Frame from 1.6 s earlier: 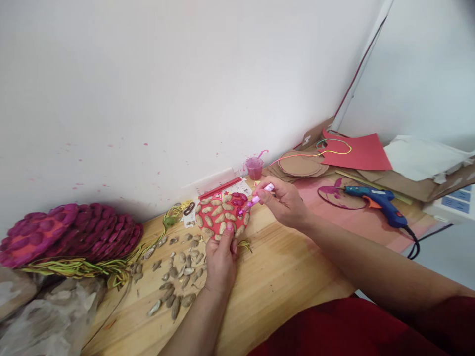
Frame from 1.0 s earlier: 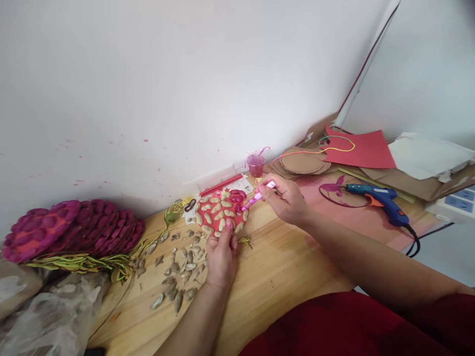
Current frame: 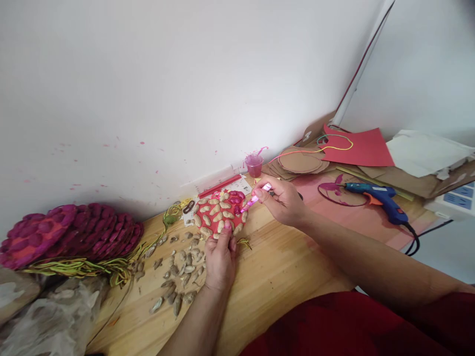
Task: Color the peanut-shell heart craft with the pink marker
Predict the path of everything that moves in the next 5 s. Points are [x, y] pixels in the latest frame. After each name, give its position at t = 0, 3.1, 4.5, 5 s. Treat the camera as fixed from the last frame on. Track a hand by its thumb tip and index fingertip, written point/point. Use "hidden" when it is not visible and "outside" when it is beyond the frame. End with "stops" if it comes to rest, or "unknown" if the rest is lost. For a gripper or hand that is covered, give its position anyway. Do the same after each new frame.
red peanut-shell heart craft: [220, 214] [374, 283] [236, 215] [222, 214]
pink marker: [256, 198] [241, 189] [246, 167] [265, 149]
left hand: [232, 221]/[224, 241] [354, 265]/[369, 234] [248, 233]/[251, 263] [238, 222]/[239, 243]
right hand: [254, 191]/[257, 196] [245, 184]/[244, 186] [250, 161]/[251, 167] [263, 146]/[262, 147]

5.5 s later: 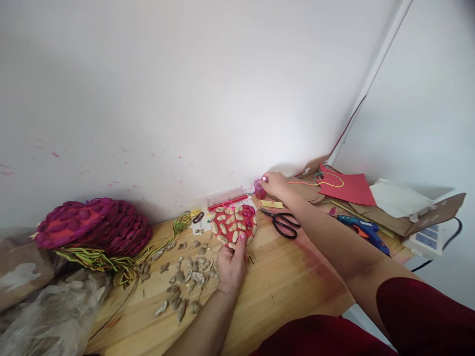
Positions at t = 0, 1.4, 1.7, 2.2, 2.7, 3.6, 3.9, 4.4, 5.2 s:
pink marker: [263, 180] [271, 204] [264, 213] [260, 218] stops
right hand: [261, 181]/[262, 181] [268, 194]/[271, 198] [261, 212]/[261, 213] [256, 218]/[257, 219] [256, 219]/[256, 221] [256, 220]/[255, 221] [258, 218]/[257, 219] [259, 216]/[258, 218] [256, 219]/[256, 221]

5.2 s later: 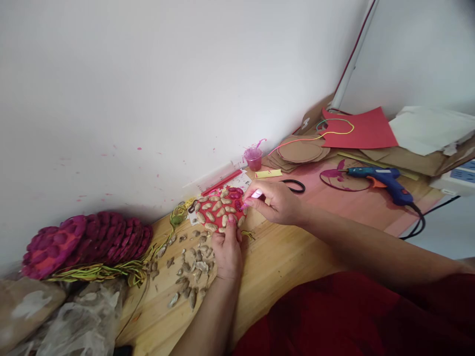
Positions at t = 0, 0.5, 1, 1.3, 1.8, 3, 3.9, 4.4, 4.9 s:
right hand: [246, 201]/[247, 202] [248, 197]/[249, 199] [248, 194]/[253, 195] [249, 192]/[253, 194] [249, 192]/[253, 193] [247, 202]/[248, 203] stops

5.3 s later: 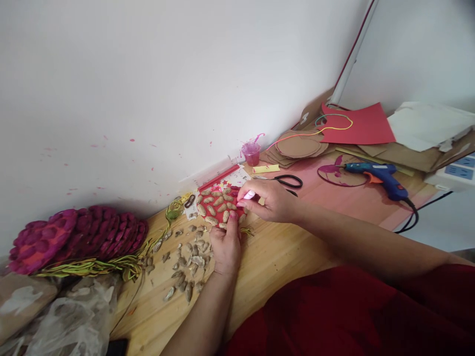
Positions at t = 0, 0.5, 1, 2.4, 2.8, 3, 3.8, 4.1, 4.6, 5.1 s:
pink marker: [246, 199] [246, 196] [247, 196] [253, 184] stops
left hand: [236, 210]/[233, 234] [238, 211]/[236, 230] [238, 212]/[236, 225] [233, 211]/[226, 233] stops
right hand: [239, 203]/[241, 203] [241, 198]/[241, 199] [241, 200]/[242, 202] [247, 186]/[250, 187] [247, 184]/[250, 187] [246, 187]/[250, 188] stops

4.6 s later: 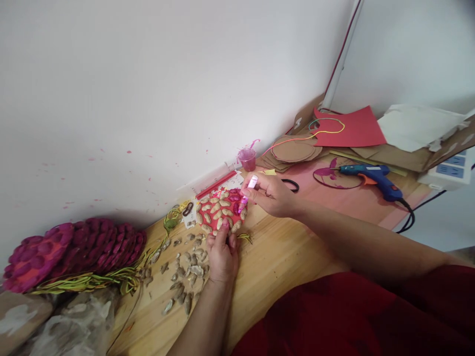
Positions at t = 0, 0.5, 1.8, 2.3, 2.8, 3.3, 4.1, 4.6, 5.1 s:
pink marker: [248, 193] [249, 191] [249, 191] [248, 193] [249, 191] [247, 193] [261, 168] [263, 167] [265, 142]
left hand: [230, 219]/[223, 238] [230, 218]/[222, 237] [226, 218]/[220, 236] [227, 219]/[220, 238] [227, 218]/[222, 237] [234, 217]/[228, 239] [234, 217]/[238, 242] [232, 217]/[235, 239] [231, 215]/[237, 235]
right hand: [241, 194]/[247, 195] [241, 194]/[250, 195] [243, 192]/[246, 194] [242, 194]/[246, 194] [243, 192]/[246, 194] [243, 191]/[245, 194] [258, 162]/[258, 167] [261, 159]/[262, 165] [265, 136]/[266, 138]

